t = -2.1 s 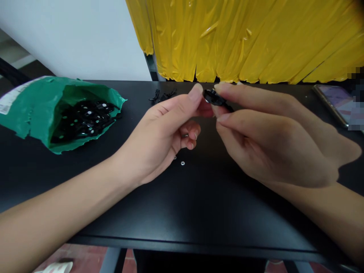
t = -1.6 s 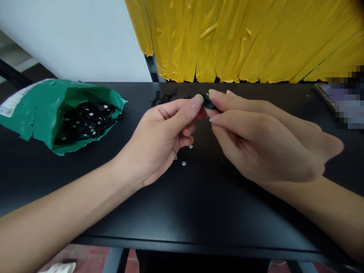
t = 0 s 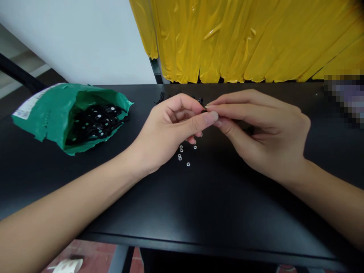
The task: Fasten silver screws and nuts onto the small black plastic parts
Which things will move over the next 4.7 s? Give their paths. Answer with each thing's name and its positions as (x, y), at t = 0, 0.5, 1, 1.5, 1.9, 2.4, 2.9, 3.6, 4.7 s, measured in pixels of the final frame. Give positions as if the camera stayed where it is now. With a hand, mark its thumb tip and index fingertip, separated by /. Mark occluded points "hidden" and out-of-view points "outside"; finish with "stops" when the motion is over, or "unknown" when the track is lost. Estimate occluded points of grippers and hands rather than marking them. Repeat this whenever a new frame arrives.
small black hinged plastic part: (208, 111) (215, 119) (216, 118) (214, 114) (211, 114) (213, 116) (213, 114) (212, 110) (210, 113)
left hand: (227, 119)/(203, 117) (223, 114)/(208, 125) (217, 114)/(204, 125) (213, 110)/(205, 124) (213, 117)/(208, 128) (213, 116)/(210, 124) (209, 112)/(213, 117) (209, 109)/(212, 114) (205, 107)/(209, 111)
right hand: (195, 129)/(190, 112) (225, 120)/(210, 117) (188, 132)/(180, 113) (220, 119)/(211, 119) (222, 118)/(212, 117) (218, 116)/(212, 118) (221, 116)/(216, 121) (223, 112)/(206, 111) (224, 117)/(207, 114)

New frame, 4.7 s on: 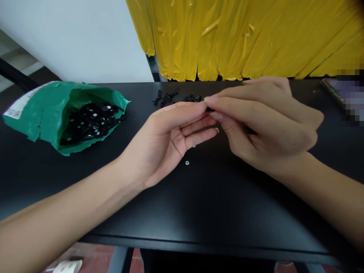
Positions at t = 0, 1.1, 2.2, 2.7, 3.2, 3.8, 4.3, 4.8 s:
small black hinged plastic part: (209, 109) (214, 109) (220, 107) (234, 110) (248, 111) (226, 104) (215, 101) (220, 106)
left hand: (204, 103)/(208, 108) (215, 96)/(216, 111) (241, 109)/(213, 114) (235, 109)/(224, 111) (256, 101)/(253, 101) (231, 101)/(227, 102) (224, 99)/(215, 101) (219, 98)/(213, 101)
right hand: (223, 113)/(206, 110) (219, 113)/(205, 112) (221, 115)/(217, 123) (226, 119)/(224, 129) (243, 114)/(233, 128) (221, 118)/(225, 129) (214, 113)/(222, 112) unknown

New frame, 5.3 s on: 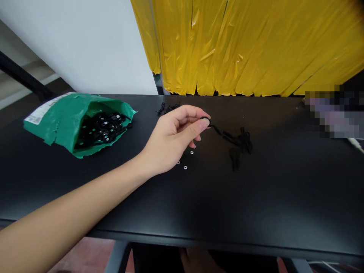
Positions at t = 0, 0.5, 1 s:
right hand: (181, 258)/(183, 240) (189, 267)/(189, 244) unknown

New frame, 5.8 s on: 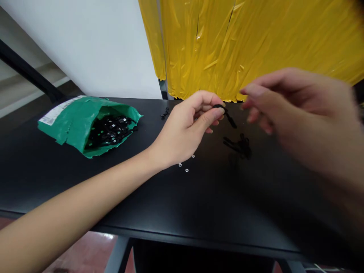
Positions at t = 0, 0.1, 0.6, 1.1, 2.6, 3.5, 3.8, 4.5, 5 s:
small black hinged plastic part: (226, 113) (222, 112) (213, 129) (215, 129) (217, 130) (216, 129) (216, 128) (216, 128) (215, 132)
left hand: (222, 111)/(224, 110) (219, 111)/(221, 108) (216, 127)/(209, 118) (218, 123)/(212, 133) (218, 128)/(216, 126) (221, 130)/(218, 129) (219, 127)/(217, 133) (215, 118)/(216, 126) (217, 130)/(217, 141)
right hand: (251, 98)/(245, 107) (226, 102)/(226, 107) (210, 133)/(208, 117) (211, 135)/(211, 121) (213, 140)/(216, 120) (213, 139)/(213, 121) (214, 137)/(215, 117) (215, 136)/(215, 116) (213, 139)/(212, 119)

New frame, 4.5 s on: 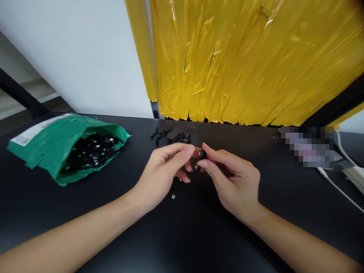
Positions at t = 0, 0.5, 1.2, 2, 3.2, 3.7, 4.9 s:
left hand: (199, 147)/(202, 153) (202, 158)/(202, 168) (201, 155)/(200, 166) (202, 155)/(200, 165) (205, 160)/(204, 161) (202, 158)/(201, 165) (206, 159)/(203, 165)
right hand: (201, 162)/(199, 145) (199, 166)/(196, 149) (199, 164)/(195, 149) (199, 165)/(196, 151) (201, 168)/(195, 163) (201, 167)/(198, 160) (199, 168)/(195, 154)

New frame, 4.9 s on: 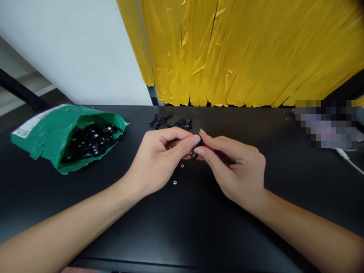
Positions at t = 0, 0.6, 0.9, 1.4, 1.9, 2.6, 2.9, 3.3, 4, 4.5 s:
small black hinged plastic part: (199, 144) (198, 140) (199, 142) (198, 144) (198, 141) (197, 142) (201, 136) (200, 144) (205, 132) (200, 144)
left hand: (206, 141)/(203, 148) (201, 133)/(203, 142) (201, 141)/(198, 148) (205, 142)/(204, 139) (202, 137)/(199, 146) (199, 140)/(201, 148) (202, 136)/(203, 130) (198, 138)/(199, 151) (196, 127)/(202, 132) (197, 140)/(201, 150)
right hand: (199, 152)/(193, 136) (199, 150)/(198, 129) (196, 151)/(196, 136) (195, 153)/(195, 141) (197, 152)/(197, 135) (194, 153)/(192, 139) (200, 151)/(203, 123) (197, 154)/(197, 131) (204, 146)/(206, 124) (198, 152)/(195, 137)

